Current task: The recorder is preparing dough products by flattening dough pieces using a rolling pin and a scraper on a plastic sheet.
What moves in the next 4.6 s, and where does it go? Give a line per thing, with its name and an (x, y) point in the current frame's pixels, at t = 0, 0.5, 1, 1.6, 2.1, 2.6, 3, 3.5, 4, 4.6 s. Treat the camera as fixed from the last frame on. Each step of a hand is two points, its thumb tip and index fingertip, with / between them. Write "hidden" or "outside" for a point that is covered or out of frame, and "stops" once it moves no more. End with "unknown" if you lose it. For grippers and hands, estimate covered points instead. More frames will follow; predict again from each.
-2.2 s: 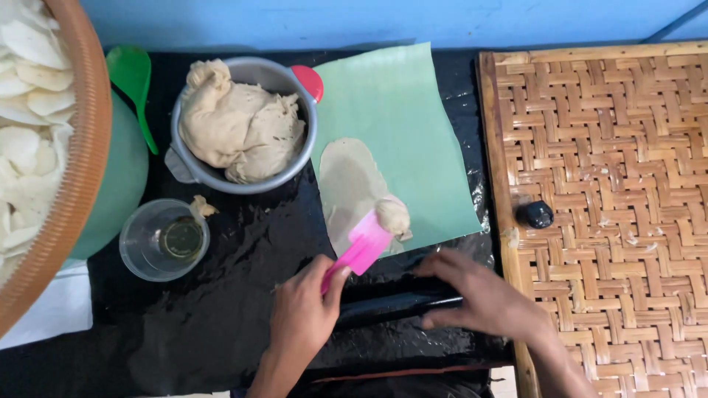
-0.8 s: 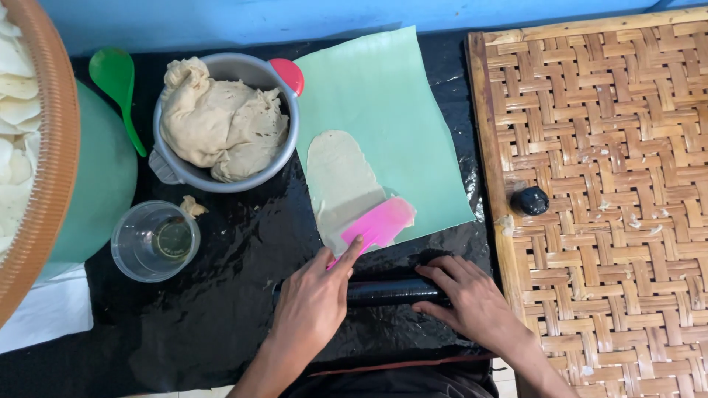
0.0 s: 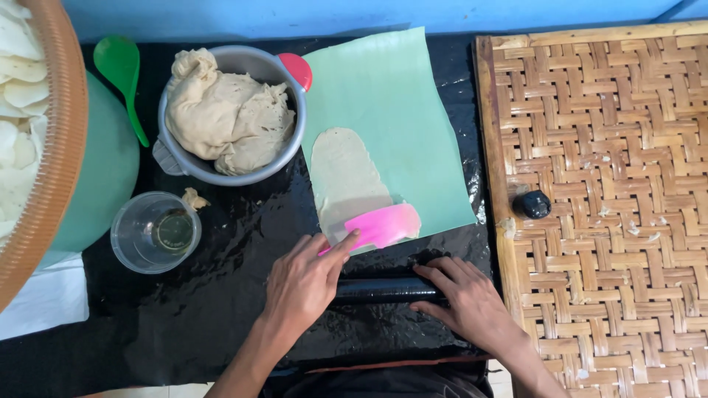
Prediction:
pink plastic spatula: (352, 237) (338, 236) (343, 234) (272, 226) stops
black rolling pin: (376, 291) (371, 288) (373, 287) (368, 296) (363, 261) (368, 250) (386, 254) (393, 238) (393, 213) (388, 268)
light green plastic sheet: (388, 138) (388, 138) (388, 138) (388, 138) (388, 138) (391, 166) stops
small piece of dough: (406, 222) (391, 225) (393, 222) (382, 219) stops
left hand: (341, 261)/(356, 233) (327, 257)/(340, 235) (334, 259)/(346, 229) (269, 254)/(260, 232) (341, 291)/(323, 258) (348, 275)/(335, 239) (369, 274)/(365, 232) (392, 222)/(368, 175) (373, 233)/(368, 195) (370, 288)/(364, 251)
right hand: (415, 306)/(421, 267) (413, 304)/(420, 259) (408, 305)/(423, 239) (441, 306)/(437, 268) (477, 247)/(468, 219) (445, 287)/(442, 271) (423, 264)/(427, 228) (433, 208)/(442, 176) (445, 158)/(446, 154) (416, 282)/(425, 246)

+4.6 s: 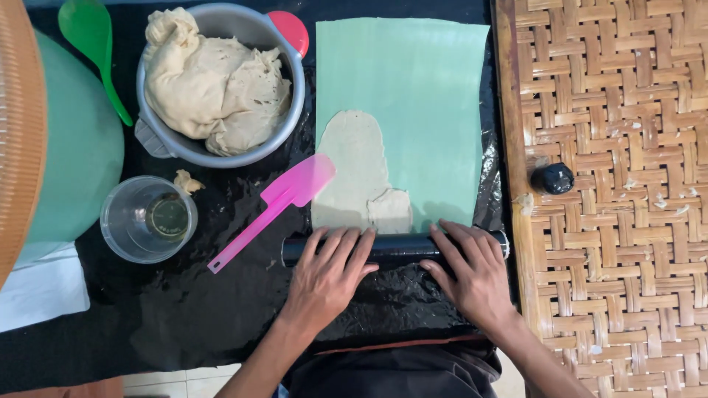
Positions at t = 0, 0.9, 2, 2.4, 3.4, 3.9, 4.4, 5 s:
black rolling pin: (395, 248) (398, 248) (403, 211) (409, 228) (401, 208) (398, 230) (402, 197) (397, 231)
left hand: (376, 268)/(370, 231) (372, 265)/(369, 229) (393, 192)/(371, 137) (346, 239)/(345, 214) (375, 233)/(370, 197) (378, 245)/(363, 199) (384, 173)/(361, 126) (351, 248)/(360, 215)
right hand: (424, 262)/(435, 225) (422, 265)/(443, 221) (436, 184)/(456, 143) (430, 272)/(425, 251) (445, 217)/(452, 187) (433, 238)/(444, 200) (441, 172)/(453, 131) (436, 249)/(443, 214)

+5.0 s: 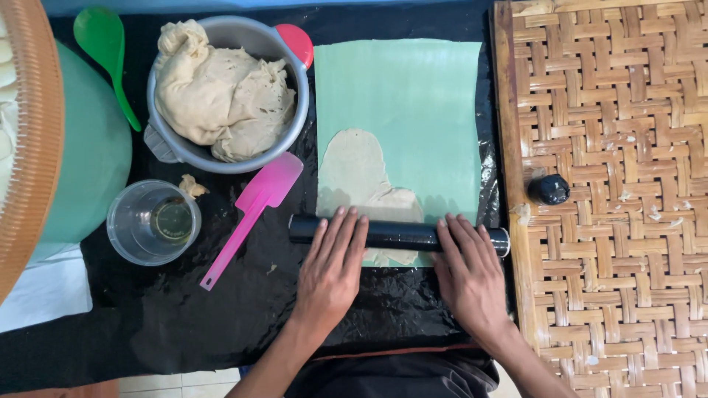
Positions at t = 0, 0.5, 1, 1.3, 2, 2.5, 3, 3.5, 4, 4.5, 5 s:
black rolling pin: (398, 235) (403, 194) (401, 169) (399, 176) (387, 202) (390, 155) (396, 142) (392, 200) (397, 160) (390, 193) (394, 157)
left hand: (353, 251)/(362, 219) (388, 163)/(369, 120) (386, 152)/(376, 134) (378, 193)/(379, 151) (372, 217)/(358, 174) (377, 118)/(356, 77) (381, 164)/(372, 129) (381, 226)/(373, 193) (387, 133)/(370, 89) (370, 204)/(360, 167) (384, 157)/(369, 124)
right hand: (436, 255)/(444, 220) (432, 160)/(442, 124) (430, 103)/(439, 68) (427, 106)/(433, 79) (422, 206)/(430, 166) (427, 103)/(434, 63) (471, 60)/(464, 59) (422, 211)/(432, 179) (429, 124)/(440, 86) (420, 198)/(438, 152) (440, 105)/(451, 82)

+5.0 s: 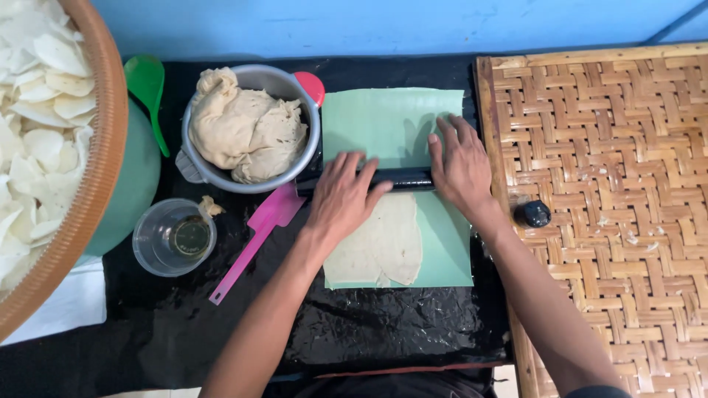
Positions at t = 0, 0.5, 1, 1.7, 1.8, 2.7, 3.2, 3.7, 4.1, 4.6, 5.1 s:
pink plastic spatula: (262, 231) (262, 231) (262, 231) (262, 231) (262, 231) (262, 231) (262, 231) (259, 223) (268, 248) (244, 165) (219, 112)
black rolling pin: (395, 180) (402, 241) (399, 266) (401, 276) (400, 259) (400, 261) (400, 206) (399, 235) (406, 236) stops
left hand: (387, 179)/(373, 151) (382, 257)/(378, 224) (395, 263)/(376, 219) (388, 285)/(381, 245) (396, 254)/(378, 213) (366, 273)/(372, 249) (386, 174)/(365, 136) (268, 237)/(252, 216) (250, 284)/(244, 255) (243, 170)/(234, 187) (274, 106)/(273, 114)
right hand: (434, 135)/(442, 118) (433, 236)/(444, 208) (430, 252)/(443, 214) (428, 272)/(446, 231) (428, 242)/(444, 203) (433, 268)/(454, 230) (425, 164)/(444, 131) (419, 232)/(438, 192) (353, 194)/(363, 160) (315, 149)/(333, 117) (314, 154)/(320, 125)

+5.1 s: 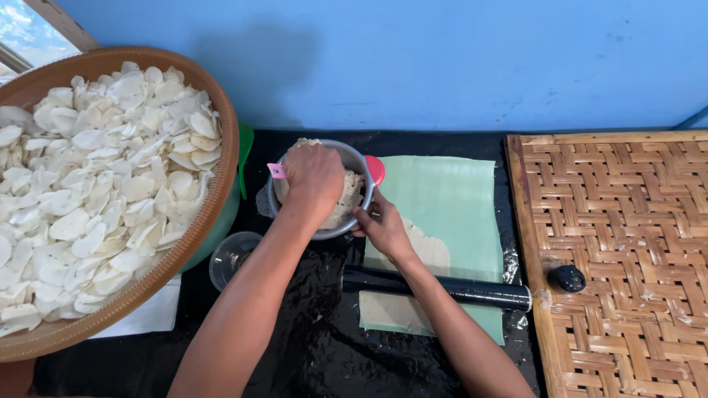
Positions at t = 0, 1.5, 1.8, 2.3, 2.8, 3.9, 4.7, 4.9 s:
pink plastic spatula: (283, 171) (322, 205) (317, 238) (408, 303) (402, 309) (406, 317) (405, 311) (414, 327)
black rolling pin: (435, 287) (435, 287) (431, 282) (430, 250) (420, 253) stops
small piece of dough: hidden (359, 172) (353, 192) (453, 286) (459, 296) stops
left hand: (327, 168)/(325, 174) (336, 197)/(321, 203) (327, 230)/(318, 234) (400, 317)/(411, 292) (398, 328)/(427, 295) (406, 338)/(430, 308) (398, 333)/(425, 297) (409, 350)/(428, 318)
right hand: (355, 209)/(361, 185) (358, 209)/(360, 196) (411, 299)/(415, 230) (457, 234)/(462, 211) (452, 235)/(457, 213) stops

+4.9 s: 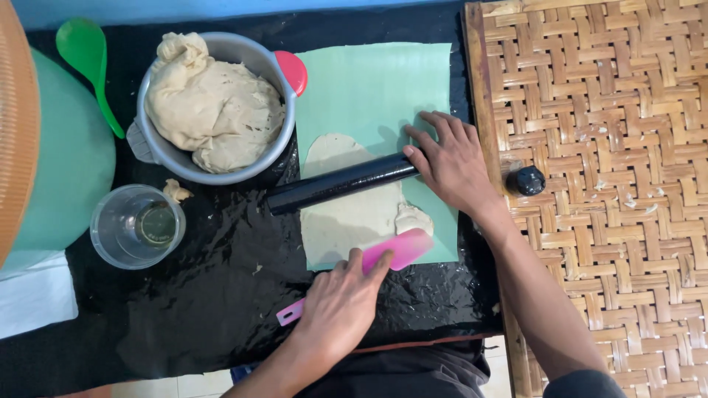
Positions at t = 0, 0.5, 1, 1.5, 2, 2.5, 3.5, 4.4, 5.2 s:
pink plastic spatula: (368, 261) (374, 258) (378, 256) (260, 255) (227, 256) stops
black rolling pin: (371, 175) (370, 174) (373, 173) (376, 174) (394, 197) (391, 241) (387, 204) (385, 265) (383, 228)
left hand: (364, 288)/(383, 250) (367, 283)/(386, 245) (372, 277)/(394, 244) (269, 277)/(252, 251) (303, 240)/(281, 216) (386, 256)/(382, 217) (390, 223)/(389, 186) (369, 283)/(401, 244) (401, 215)/(375, 170)
right hand: (406, 151)/(410, 129) (407, 153)/(410, 128) (407, 153)/(410, 130) (404, 189)/(406, 143) (435, 217)/(443, 175) (432, 244)/(441, 199) (446, 135)/(447, 123) (429, 267)/(447, 223) (431, 201)/(444, 162)

